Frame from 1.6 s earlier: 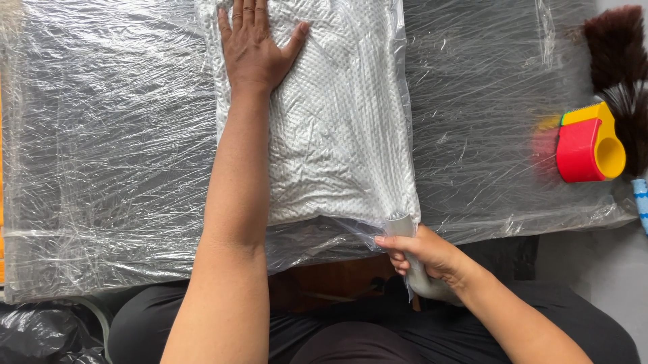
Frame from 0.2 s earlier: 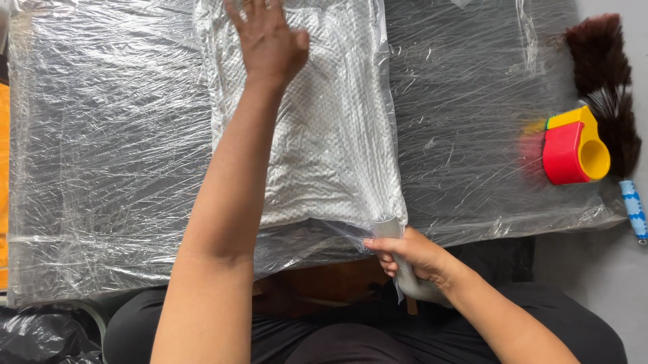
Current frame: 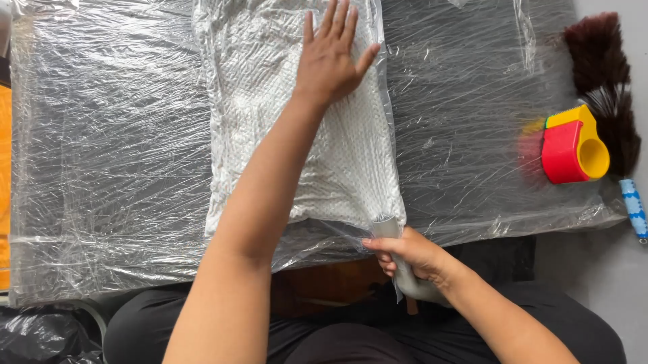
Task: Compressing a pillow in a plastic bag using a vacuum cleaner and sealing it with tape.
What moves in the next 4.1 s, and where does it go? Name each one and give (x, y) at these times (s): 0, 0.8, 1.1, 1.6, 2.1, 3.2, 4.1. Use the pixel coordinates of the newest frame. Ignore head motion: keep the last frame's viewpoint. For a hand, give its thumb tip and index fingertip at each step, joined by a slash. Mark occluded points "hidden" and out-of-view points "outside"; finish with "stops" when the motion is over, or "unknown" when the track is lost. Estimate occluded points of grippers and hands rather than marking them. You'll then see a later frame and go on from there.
grey vacuum hose nozzle: (400, 265) (404, 262) (406, 260) (402, 262) (397, 253) stops
right hand: (366, 244)/(383, 255) (372, 243)/(387, 250) (374, 242)/(389, 250) (370, 243)/(382, 251) (368, 237)/(381, 246) (371, 236)/(379, 242) (369, 235)/(377, 241)

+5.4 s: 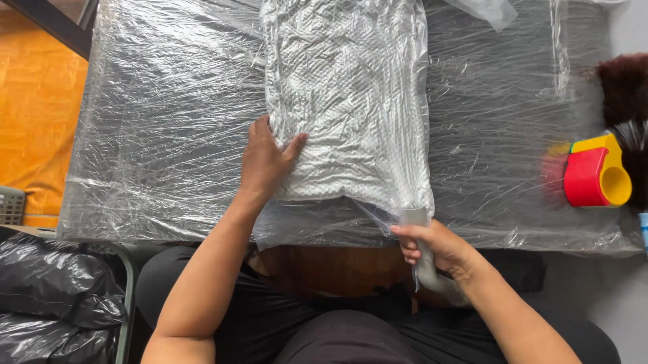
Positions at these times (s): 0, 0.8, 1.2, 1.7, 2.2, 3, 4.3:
left hand: (306, 136)/(267, 119) (289, 116)/(271, 130) (332, 95)/(316, 62) (403, 100)/(385, 58) (401, 101)/(383, 60) stops

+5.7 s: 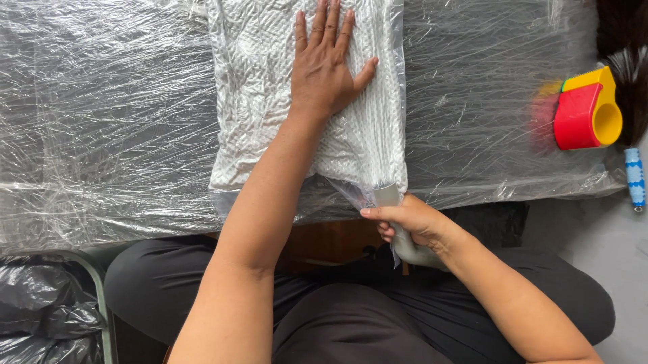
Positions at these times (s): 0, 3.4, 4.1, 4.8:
grey vacuum hose nozzle: (399, 231) (402, 215) (411, 229) (419, 241)
white pillow in clear plastic bag: (310, 71) (308, 42) (319, 58) (324, 72)
right hand: (367, 214)/(373, 218) (374, 204)/(375, 209) (380, 208)/(390, 215) (385, 217)/(398, 222)

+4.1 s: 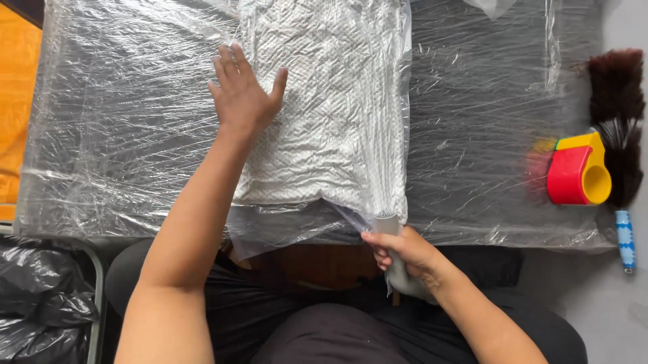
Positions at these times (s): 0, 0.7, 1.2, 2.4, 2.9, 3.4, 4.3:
grey vacuum hose nozzle: (395, 261) (401, 273) (400, 272) stops
white pillow in clear plastic bag: (322, 96) (325, 109) (328, 115) (327, 116) (327, 115) (327, 115) (326, 107)
left hand: (282, 66)/(232, 45) (260, 102)/(237, 88) (373, 136)/(338, 88) (378, 138)/(340, 89) (377, 138)/(340, 89) (377, 139)/(339, 88) (390, 83)/(349, 41)
right hand: (367, 237)/(376, 245) (370, 247)/(382, 252) (371, 248)/(383, 256) (368, 249)/(378, 256) stops

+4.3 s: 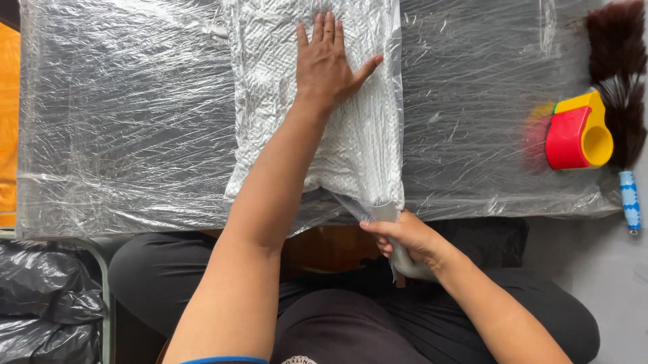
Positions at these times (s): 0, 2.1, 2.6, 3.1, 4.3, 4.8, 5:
grey vacuum hose nozzle: (397, 247) (393, 236) (393, 239) (392, 233) (400, 236) (402, 243) (401, 247)
white pillow in clear plastic bag: (318, 87) (314, 65) (312, 70) (316, 63) (326, 78) (328, 86) (326, 89)
right hand: (366, 226)/(377, 233) (363, 223)/(362, 222) (363, 226)/(360, 217) (364, 222)/(364, 219) (371, 221)/(366, 209) (368, 222)/(383, 230) (367, 224)/(384, 232)

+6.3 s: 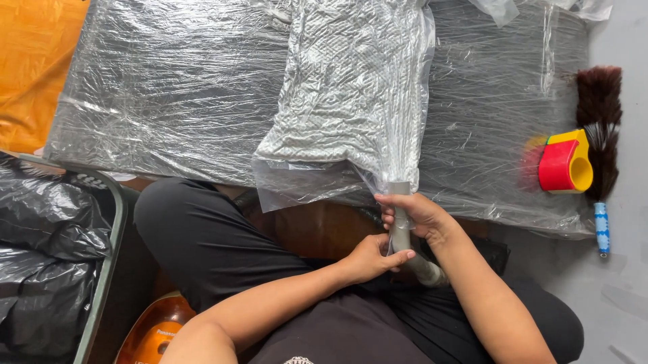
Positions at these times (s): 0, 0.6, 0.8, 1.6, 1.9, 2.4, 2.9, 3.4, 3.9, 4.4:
grey vacuum hose nozzle: (401, 233) (405, 252) (398, 265) (371, 231) (359, 231) hidden hidden hidden hidden hidden
white pillow in clear plastic bag: (354, 69) (357, 68) (359, 69) (360, 85) (364, 82) (355, 89) (337, 107) (314, 148) (314, 146) (353, 80)
left hand: (412, 254)/(403, 255) (418, 282)/(413, 269) (407, 291)/(405, 276) (382, 252)/(375, 246) (371, 242)/(354, 239) (382, 217)/(380, 211) (167, 297)/(174, 272) outside outside (177, 241)/(168, 258)
right hand: (377, 195)/(388, 204) (383, 171)/(396, 188) (387, 160)/(410, 184) (406, 196)/(418, 207) (409, 189)/(423, 203) (399, 196)/(414, 209) (392, 200)/(408, 204) (388, 196)/(399, 200) (386, 189)/(402, 196) (405, 199)/(408, 205)

